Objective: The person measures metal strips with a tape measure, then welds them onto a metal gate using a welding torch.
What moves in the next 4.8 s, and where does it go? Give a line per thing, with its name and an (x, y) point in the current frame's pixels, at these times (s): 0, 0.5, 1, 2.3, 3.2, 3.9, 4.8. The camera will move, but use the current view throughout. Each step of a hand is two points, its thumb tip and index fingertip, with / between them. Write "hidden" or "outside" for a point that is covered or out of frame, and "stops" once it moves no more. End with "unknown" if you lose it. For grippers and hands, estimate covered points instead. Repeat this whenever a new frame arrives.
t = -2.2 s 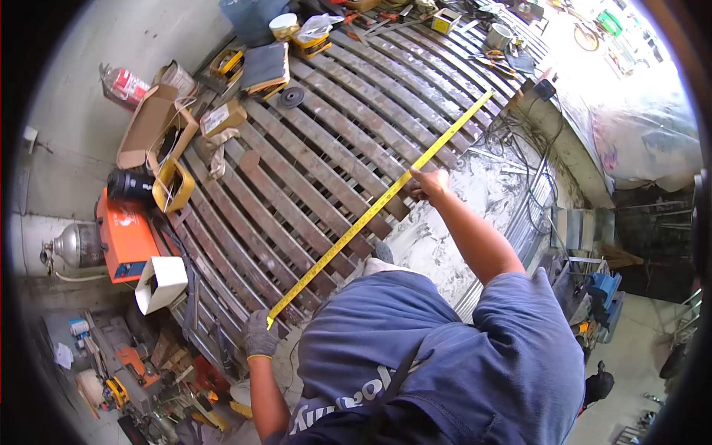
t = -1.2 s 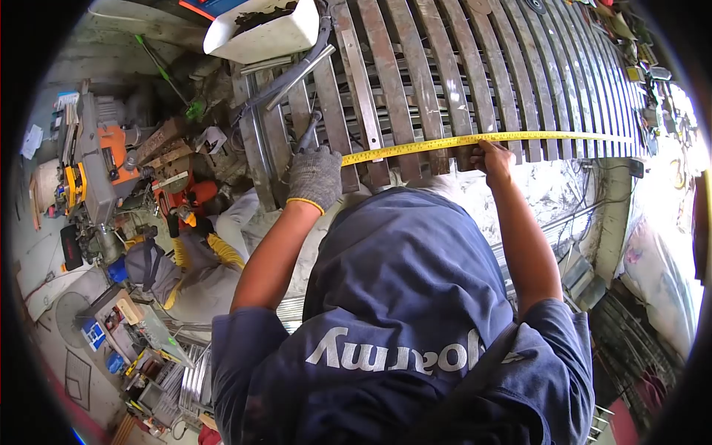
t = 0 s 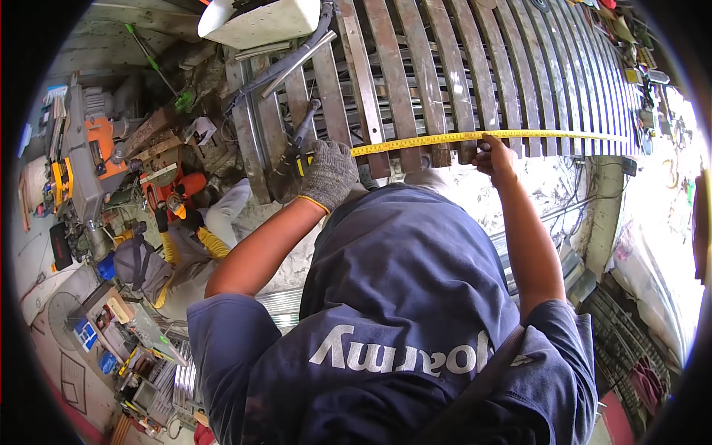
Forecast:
yellow and black tape measure: (309, 164) (310, 165) (308, 167) (308, 167) (340, 122) (225, 157) (191, 254)
short metal tube: (263, 50) (263, 50) (263, 50) (263, 50) (263, 50) (263, 50) (228, 58)
left hand: (343, 166)/(339, 151) (341, 163)/(339, 149) (342, 164)/(338, 150) (342, 165)/(338, 149) (337, 129)/(344, 114) (232, 162)/(228, 134) (199, 255)/(184, 241)
right hand: (484, 136)/(479, 145) (464, 157)/(470, 154) (464, 157)/(470, 154) (462, 156)/(470, 154) (567, 94)/(560, 91) (400, 80)/(397, 72) (254, 56)/(254, 50)

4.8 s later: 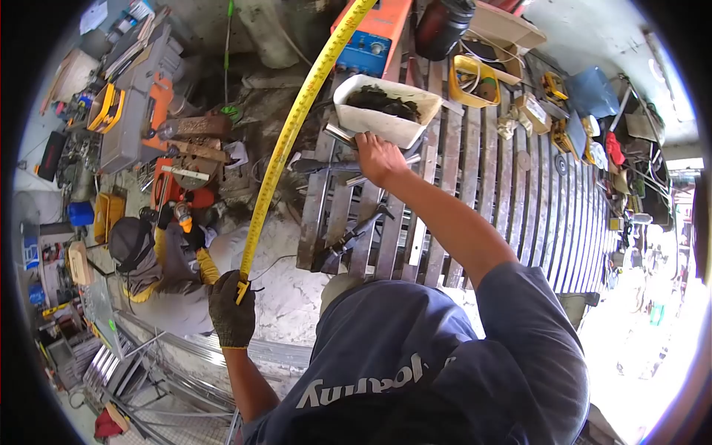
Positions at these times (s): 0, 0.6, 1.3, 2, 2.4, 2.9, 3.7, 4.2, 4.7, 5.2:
yellow and black tape measure: (240, 289) (279, 308) (307, 343) (313, 351) (314, 360) (307, 351) (369, 276) (402, 280) (430, 252) (529, 205)
white plastic container: (386, 110) (386, 110) (386, 110) (386, 110) (400, 93) (455, 113) (579, 86) (560, 47) (551, 58) (551, 58)
short metal tube: (343, 136) (482, 100) hidden hidden hidden hidden hidden hidden hidden hidden
shiny metal tube: (384, 170) (384, 170) (381, 174) (463, 84) (489, 92) stops
left hand: (248, 293)/(239, 274) (287, 312)/(277, 293) (317, 342)/(302, 328) (321, 349)/(308, 336) (321, 357)/(308, 346) (315, 350)/(301, 339) (380, 271)/(362, 259) (406, 276)/(393, 267) (428, 257)/(428, 234) (526, 213)/(529, 205)
right hand: (364, 148)/(364, 141) (473, 106)/(476, 102) (393, 178)/(387, 168) (472, 102)/(469, 78) (430, 122)/(436, 114) (478, 137)/(480, 121) (595, 100)/(596, 94) (561, 46)/(560, 47) (540, 124)/(537, 120) (549, 217)/(535, 216)

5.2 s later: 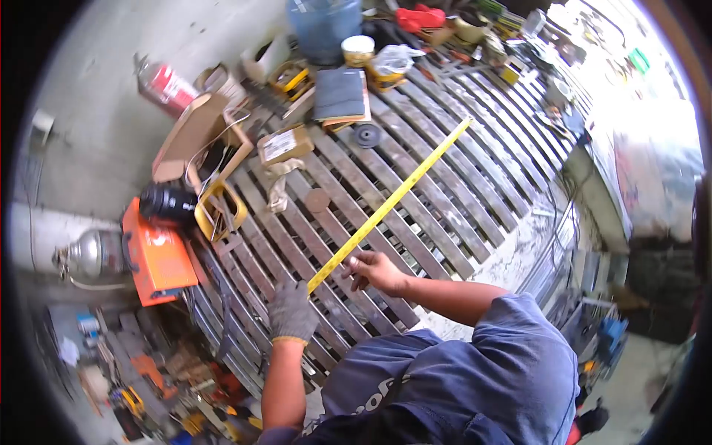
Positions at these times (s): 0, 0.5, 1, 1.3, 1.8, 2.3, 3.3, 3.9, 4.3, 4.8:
yellow and black tape measure: (303, 293) (358, 240) (334, 247) (321, 252) (238, 302) (230, 323) (220, 324) stops
left hand: (305, 304)/(304, 292) (360, 254)/(356, 246) (340, 260)/(333, 250) (320, 266)/(318, 256) (241, 308)/(240, 299) (234, 325)/(233, 319) (233, 317)/(232, 312) (235, 315)/(229, 305) stops
right hand: (350, 259)/(345, 265) (415, 172)/(411, 182) (414, 167)/(410, 178) (409, 169)/(408, 182) (370, 248)/(378, 251) (267, 325)/(264, 316) (263, 324)/(261, 310) (263, 324)/(258, 308) stops

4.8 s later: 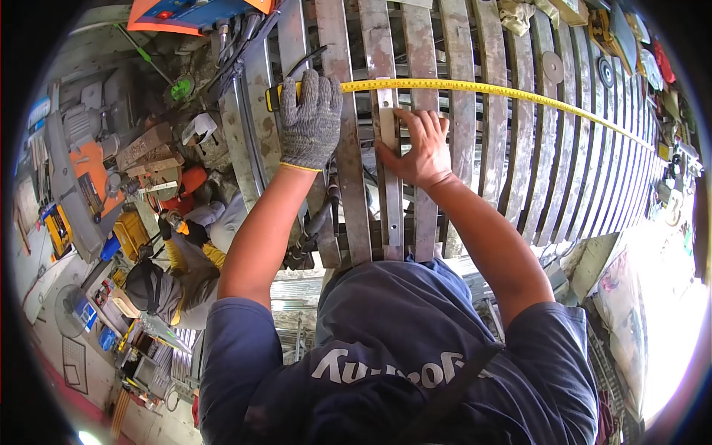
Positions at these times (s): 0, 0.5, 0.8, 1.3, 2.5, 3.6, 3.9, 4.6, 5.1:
left hand: (329, 106)/(331, 82) (331, 106)/(329, 83) (330, 105)/(330, 82) (330, 106)/(329, 82) (328, 110)/(328, 86) (323, 111)/(321, 88) (310, 109)/(315, 82) (329, 109)/(327, 87) (329, 109)/(328, 88)

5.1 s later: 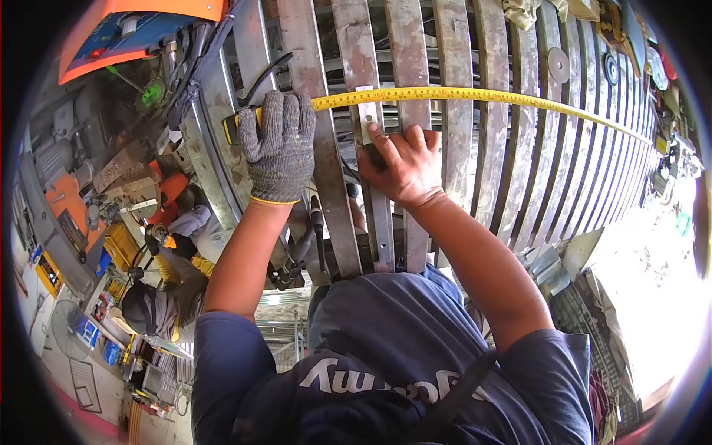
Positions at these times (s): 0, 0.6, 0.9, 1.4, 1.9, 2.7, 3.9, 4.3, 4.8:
yellow and black tape measure: (240, 126) (240, 125) (239, 125) (240, 125) (240, 126) (239, 128) (257, 114) (356, 114) (335, 55)
left hand: (303, 127)/(299, 102) (301, 128)/(298, 101) (301, 128)/(299, 102) (302, 128)/(298, 101) (301, 128)/(298, 101) (301, 129)/(298, 103) (272, 124)/(279, 93) (352, 127)/(364, 91) (332, 62)/(337, 33)

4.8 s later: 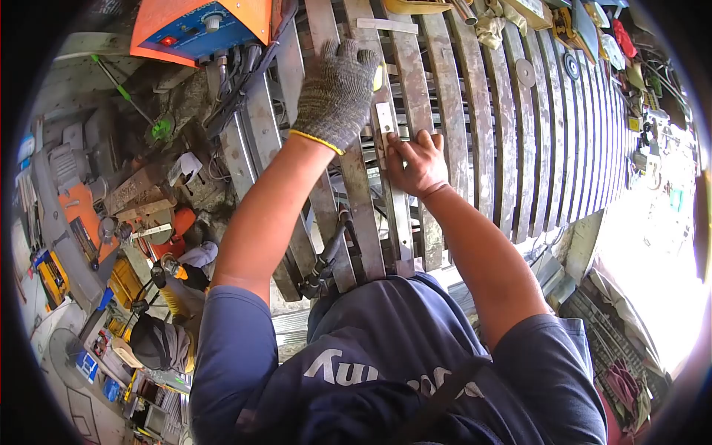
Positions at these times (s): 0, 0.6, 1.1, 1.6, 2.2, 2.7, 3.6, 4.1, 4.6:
yellow and black tape measure: (367, 75) (325, 60) stops
black welding torch: (334, 241) (334, 241) (334, 241) (334, 241) (330, 232) (404, 314) (623, 307) (532, 193) (479, 112)
left hand: (367, 78)/(371, 58) (376, 111)/(367, 76) (384, 132)/(378, 126) (364, 123)/(358, 113) (352, 120)/(356, 115) (355, 104)/(354, 102) (348, 124)/(348, 111) (380, 112)/(372, 112) (383, 130)/(369, 120)
right hand: (393, 153)/(390, 137) (392, 151)/(390, 139) (394, 154)/(397, 150) (401, 156)/(399, 140) (315, 258)/(329, 261) (380, 347)/(373, 332) (615, 328)/(605, 310) (543, 257)/(569, 204) (490, 139)/(503, 101)

